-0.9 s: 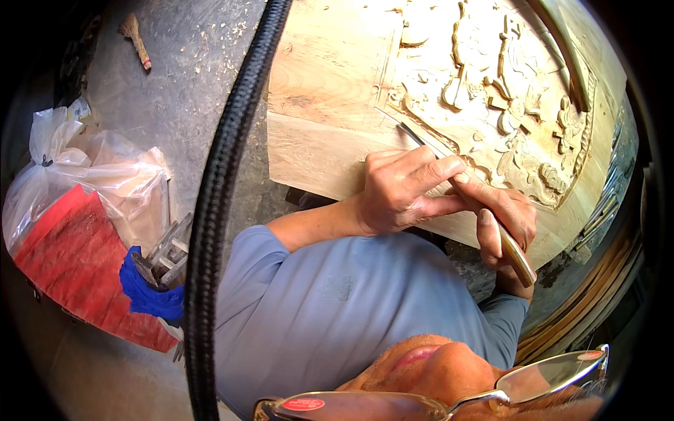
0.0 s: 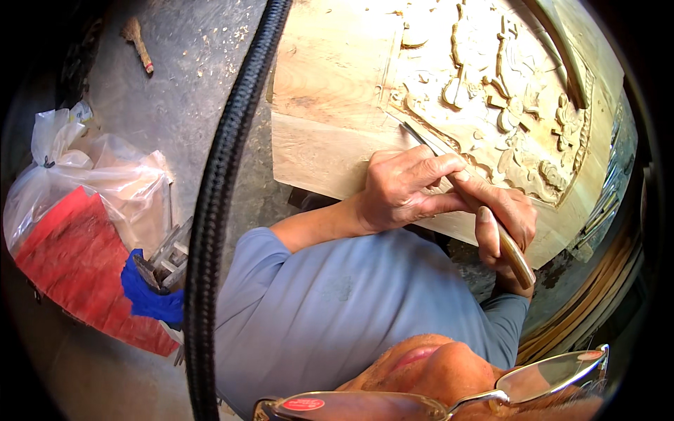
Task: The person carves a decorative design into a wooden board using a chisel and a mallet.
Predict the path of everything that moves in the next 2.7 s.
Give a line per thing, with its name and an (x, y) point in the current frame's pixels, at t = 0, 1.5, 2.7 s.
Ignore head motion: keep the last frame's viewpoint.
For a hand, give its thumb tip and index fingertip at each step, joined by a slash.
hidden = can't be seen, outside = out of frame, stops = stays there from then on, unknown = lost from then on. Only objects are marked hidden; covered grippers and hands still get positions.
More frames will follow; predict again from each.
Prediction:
wooden-handled chisel: (479, 209) (564, 188) (558, 259)
left hand: (466, 204)/(464, 162) (451, 238)/(457, 224) (444, 249)/(451, 239)
right hand: (485, 209)/(465, 176) (566, 241)/(574, 181) (563, 286)/(566, 245)

